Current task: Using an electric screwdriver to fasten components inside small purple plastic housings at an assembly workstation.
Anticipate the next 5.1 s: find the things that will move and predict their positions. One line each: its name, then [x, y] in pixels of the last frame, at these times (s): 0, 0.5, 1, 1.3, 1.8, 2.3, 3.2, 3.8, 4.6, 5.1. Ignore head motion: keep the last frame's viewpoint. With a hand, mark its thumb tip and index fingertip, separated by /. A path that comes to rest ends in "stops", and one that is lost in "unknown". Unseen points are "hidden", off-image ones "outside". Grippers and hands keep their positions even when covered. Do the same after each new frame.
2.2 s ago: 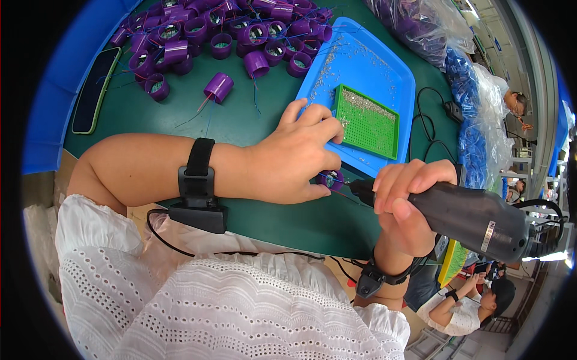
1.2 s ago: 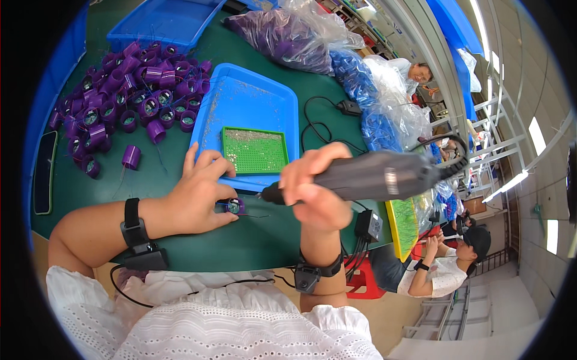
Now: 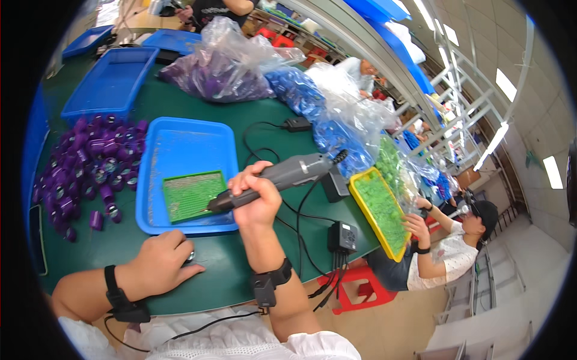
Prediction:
dark gray electric screwdriver: [275, 178] [273, 180] [265, 178] [264, 182] [269, 184] [256, 172] [231, 181] [233, 189] [236, 223] [232, 226]
purple housing with circuit board and wires: [188, 256] [181, 254] [178, 248] [175, 253] [188, 254] [185, 255] [187, 256] [182, 257] [178, 254] [178, 254]
left hand: [196, 273]/[190, 249] [174, 267]/[189, 257] [185, 267]/[187, 254] [181, 269]/[182, 253] [188, 265]/[188, 247] [187, 267]/[184, 249] [187, 266]/[182, 252] [192, 275]/[180, 246] [183, 259]/[182, 247] [181, 253]/[180, 250]
right hand: [251, 178]/[256, 169] [245, 184]/[250, 174] [246, 180]/[249, 170] [250, 182]/[253, 172] [260, 180]/[263, 165] [237, 174]/[245, 154] [208, 186]/[216, 165] [212, 191]/[222, 168] [226, 233]/[233, 200] unknown

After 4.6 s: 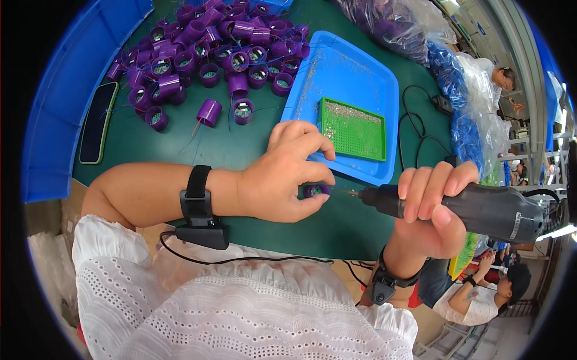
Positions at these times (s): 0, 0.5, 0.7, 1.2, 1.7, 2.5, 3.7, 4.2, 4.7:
dark gray electric screwdriver: [455, 208] [454, 210] [453, 212] [445, 229] [441, 225] [425, 215] [423, 193] [406, 349] outside
left hand: [317, 197]/[326, 185] [318, 190]/[321, 186] [318, 190]/[321, 186] [320, 190]/[320, 188] [319, 190]/[321, 186] [313, 203]/[315, 184] [312, 204]/[315, 186] [304, 199]/[308, 184] unknown

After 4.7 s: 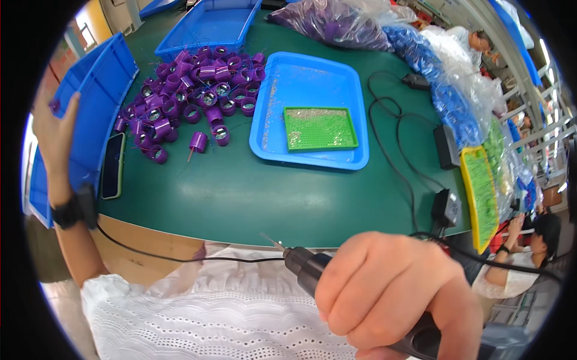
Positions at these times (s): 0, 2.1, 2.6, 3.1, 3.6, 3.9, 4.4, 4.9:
dark gray electric screwdriver: [379, 306] [406, 111] [405, 115] [394, 144] [390, 157] [389, 158] [383, 160] [362, 157]
purple housing with circuit board and wires: [221, 135] [290, 180] [289, 179] [287, 177] [287, 177] [287, 177] [287, 177] [292, 181]
left hand: [67, 92]/[58, 79] [289, 199]/[289, 179] [291, 199]/[289, 180] [293, 192]/[294, 172] [295, 174]/[297, 165] [295, 173]/[295, 170] [292, 183]/[293, 168] [291, 193]/[292, 176]
right hand: [393, 358]/outside [375, 109]/[383, 94] [374, 111]/[384, 95] [386, 146]/[395, 118] [390, 159]/[398, 131] [389, 161]/[396, 131] [372, 164]/[387, 133] [320, 166]/[339, 141]

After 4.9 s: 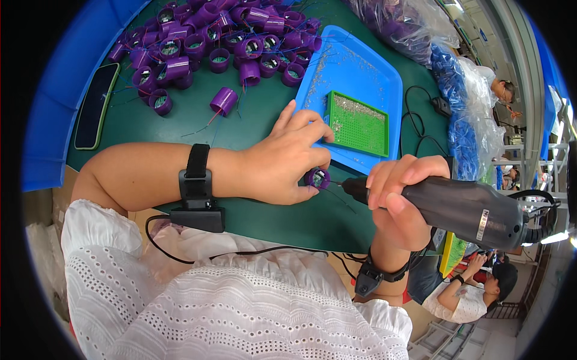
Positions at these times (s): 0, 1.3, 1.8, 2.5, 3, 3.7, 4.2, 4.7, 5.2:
dark gray electric screwdriver: [439, 204] [432, 164] [461, 152] [453, 148] [460, 157] [434, 196] [429, 191] stops
right hand: [391, 195]/[416, 173] [370, 173]/[385, 142] [437, 134]/[451, 125] [428, 132]/[441, 122] [438, 139]/[451, 128] [401, 189]/[422, 167] [393, 184]/[415, 163] [389, 186]/[411, 165] [385, 184]/[408, 163]

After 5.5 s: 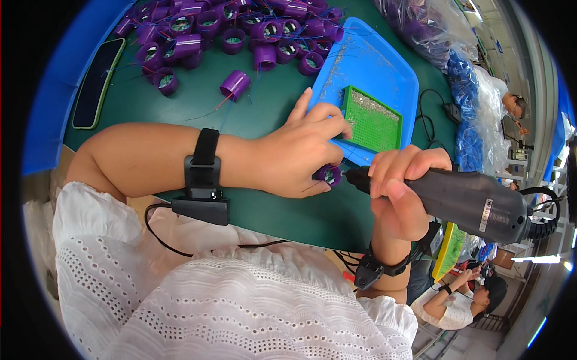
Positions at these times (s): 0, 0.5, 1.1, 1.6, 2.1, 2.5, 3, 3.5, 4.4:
dark gray electric screwdriver: [440, 195] [414, 151] [445, 178] [417, 157] [410, 147] [413, 157] [412, 158] [412, 166] [406, 170]
purple housing with circuit board and wires: [328, 175] [320, 169] [326, 103] hidden hidden hidden hidden hidden hidden
left hand: [318, 185]/[326, 166] [318, 186]/[324, 163] [322, 110]/[315, 87] unknown
right hand: [391, 182]/[419, 169] [356, 157]/[380, 137] [454, 173]/[459, 160] [419, 153]/[420, 141] [408, 138]/[408, 128] [408, 147]/[409, 137] [410, 152]/[411, 140] [410, 159]/[411, 145] [409, 166]/[412, 149]

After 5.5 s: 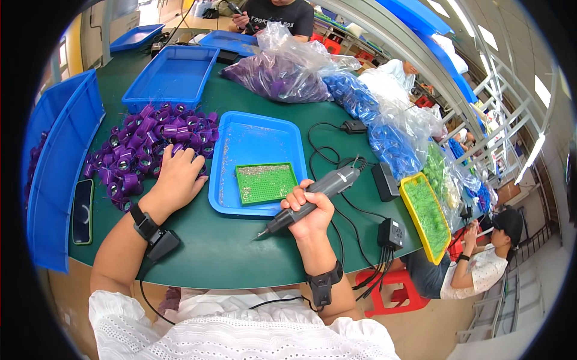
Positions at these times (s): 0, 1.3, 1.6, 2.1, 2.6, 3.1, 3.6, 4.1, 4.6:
dark gray electric screwdriver: [314, 198] [317, 201] [316, 201] [322, 198] [320, 200] [355, 162] [347, 158] stops
purple housing with circuit board and wires: hidden [197, 192] [193, 198] [225, 229] [239, 237] [242, 240] [244, 237] stops
left hand: [200, 178]/[199, 164] [195, 202]/[195, 186] [193, 208]/[193, 193] [221, 236]/[219, 222] [234, 248]/[238, 229] [241, 255]/[240, 231] [238, 245]/[237, 233] stops
right hand: [308, 195]/[306, 184] [319, 198]/[315, 186] [316, 196]/[313, 186] [327, 193]/[320, 182] [330, 192]/[323, 179] [347, 157]/[343, 147] [327, 158]/[331, 145] [322, 160]/[327, 147] [320, 161]/[325, 148]

